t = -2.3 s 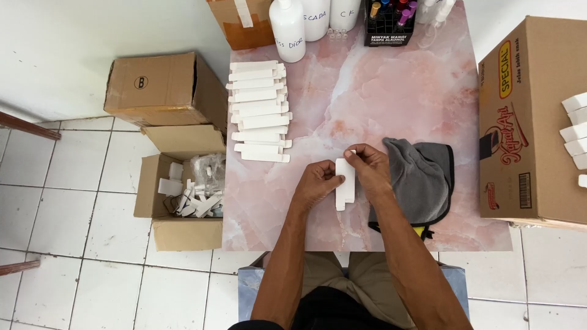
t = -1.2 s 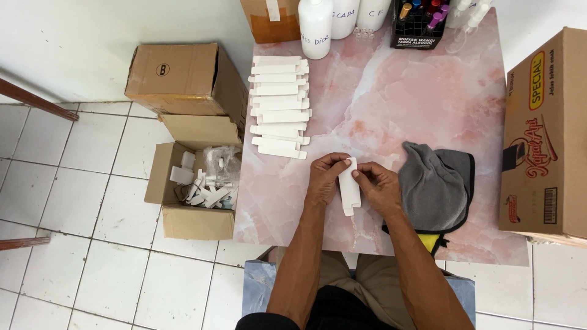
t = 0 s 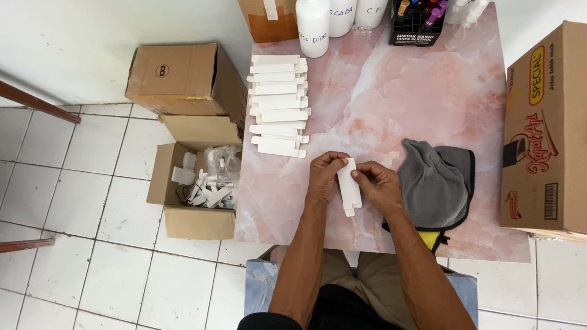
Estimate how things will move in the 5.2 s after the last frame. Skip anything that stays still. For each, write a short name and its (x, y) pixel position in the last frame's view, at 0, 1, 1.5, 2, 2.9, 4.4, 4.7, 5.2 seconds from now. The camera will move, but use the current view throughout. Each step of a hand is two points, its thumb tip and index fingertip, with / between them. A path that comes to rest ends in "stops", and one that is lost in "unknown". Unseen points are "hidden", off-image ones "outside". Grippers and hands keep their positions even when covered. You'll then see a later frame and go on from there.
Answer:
flat white carton blank: (349, 186) (348, 185) (375, 156) (376, 159) (361, 158) (350, 162) stops
left hand: (349, 159)/(348, 156) (347, 157)/(339, 144) (361, 179)/(353, 148) (360, 180)/(352, 147) (355, 171)/(347, 157) (346, 165)/(337, 156) stops
right hand: (352, 169)/(351, 168) (348, 170)/(348, 168) (384, 145)/(386, 148) (377, 150)/(381, 155) (387, 155)/(390, 153) (378, 165)/(380, 159) (378, 165)/(379, 160) (392, 155)/(379, 160)

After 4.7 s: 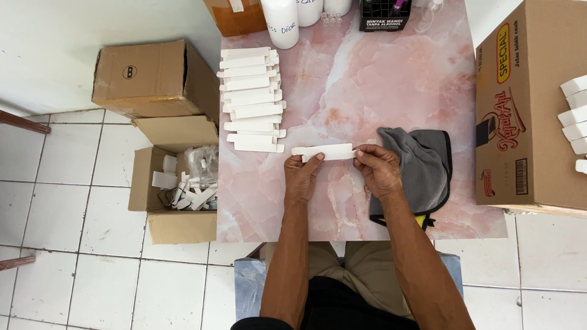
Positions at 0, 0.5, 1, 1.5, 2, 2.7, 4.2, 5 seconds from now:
left hand: (322, 155)/(314, 146) (323, 155)/(314, 145) (321, 153)/(312, 143) (315, 149)/(306, 139) (324, 154)/(314, 138) (319, 152)/(305, 132) (321, 150)/(309, 136) (317, 151)/(314, 140)
right hand: (356, 153)/(357, 148) (368, 142)/(357, 148) (365, 147)/(355, 149) (362, 150)/(356, 145) (356, 153)/(357, 146) (342, 160)/(347, 147) (365, 146)/(348, 149) (358, 147)/(358, 146)

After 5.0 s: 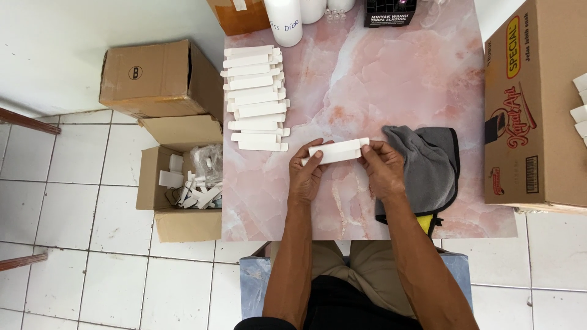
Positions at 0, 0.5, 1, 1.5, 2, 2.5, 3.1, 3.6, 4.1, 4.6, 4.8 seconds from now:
flat white carton blank: (336, 151) (350, 175) (346, 180) (347, 181) (351, 182) (356, 180) (356, 180) (353, 179) (354, 176) (359, 179) (366, 189)
left hand: (322, 150)/(319, 139) (337, 151)/(339, 144) (340, 152)/(339, 151) (341, 153)/(341, 153) (343, 155)/(344, 156) (345, 155)/(345, 157) (345, 156)/(345, 158) (342, 153)/(342, 156) (340, 152)/(341, 154) (345, 157)/(345, 157) (354, 163)/(355, 157)
right hand: (364, 146)/(364, 145) (351, 147)/(351, 148) (340, 160)/(344, 154) (343, 159)/(345, 151) (349, 152)/(346, 154) (356, 149)/(348, 156) (353, 149)/(347, 156) (363, 141)/(353, 157) (375, 142)/(360, 145) (366, 156)/(354, 164) (366, 177)/(358, 169)

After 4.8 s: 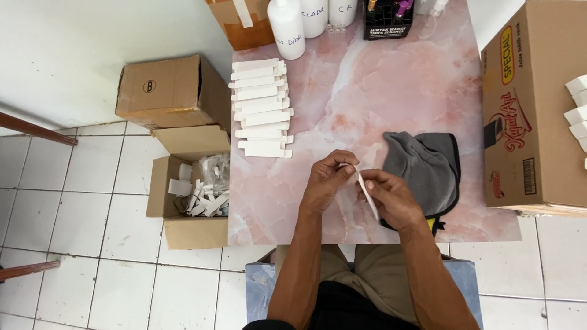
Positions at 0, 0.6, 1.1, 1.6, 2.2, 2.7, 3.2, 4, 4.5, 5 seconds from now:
flat white carton blank: (367, 192) (374, 190) (377, 193) (368, 199) (369, 209) (370, 209) (361, 192) (311, 170) (261, 133) (261, 136)
left hand: (354, 167)/(355, 162) (376, 177)/(373, 169) (382, 187)/(379, 183) (381, 196)/(379, 183) (381, 203)/(381, 198) (381, 203)/(380, 194) (368, 188)/(360, 176) (310, 171)/(292, 157) (262, 140)/(236, 132) (260, 139)/(228, 134)
right hand: (366, 181)/(359, 174) (374, 186)/(381, 181) (387, 183)/(386, 183) (390, 190)/(386, 193) (386, 200)/(388, 198) (388, 203)/(397, 195) (359, 196)/(365, 184) (320, 180)/(317, 177) (275, 136)/(275, 125) (276, 138)/(275, 127)

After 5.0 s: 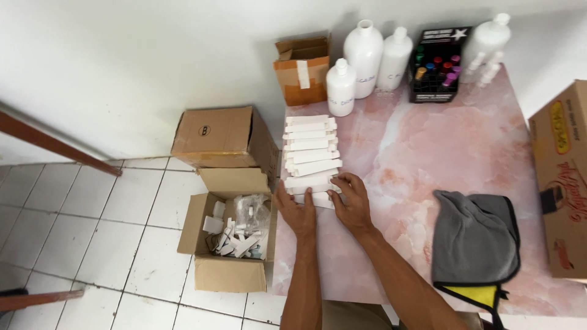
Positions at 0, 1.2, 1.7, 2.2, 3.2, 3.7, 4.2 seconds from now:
small folded white box: hidden hidden outside outside (395, 195) (387, 196) (403, 210)
left hand: (310, 188)/(280, 180) outside outside outside/(572, 161) (404, 199)/(394, 186) (382, 196)/(370, 182) (389, 195)/(391, 197)
right hand: (330, 189)/(330, 179) outside outside outside (400, 203)/(401, 195) (395, 209)/(402, 199) (410, 227)/(421, 217)

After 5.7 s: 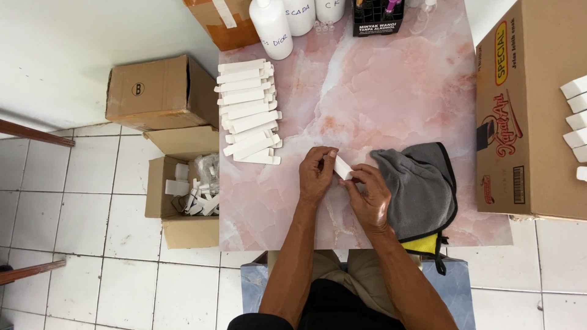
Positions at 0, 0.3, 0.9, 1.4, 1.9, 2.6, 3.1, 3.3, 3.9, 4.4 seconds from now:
small folded white box: (342, 168) (343, 166) (342, 168) (345, 166) (348, 166) (336, 152) (340, 154) (342, 157) (337, 158) (335, 159)
left hand: (333, 151)/(338, 149) (333, 151)/(337, 151) (334, 151)/(337, 150) (333, 151)/(335, 151) (340, 160)/(341, 162) (336, 153)/(323, 135) (344, 161)/(333, 145) (339, 155)/(329, 141) (330, 158)/(324, 138) (332, 159)/(326, 138)
right hand: (343, 177)/(351, 173) (344, 177)/(351, 173) (345, 176)/(351, 174) (345, 175)/(361, 190) (360, 166)/(355, 153) (354, 172)/(353, 163) (351, 169)/(359, 161) (352, 170)/(362, 161) (346, 174)/(353, 172) (345, 174)/(355, 166)

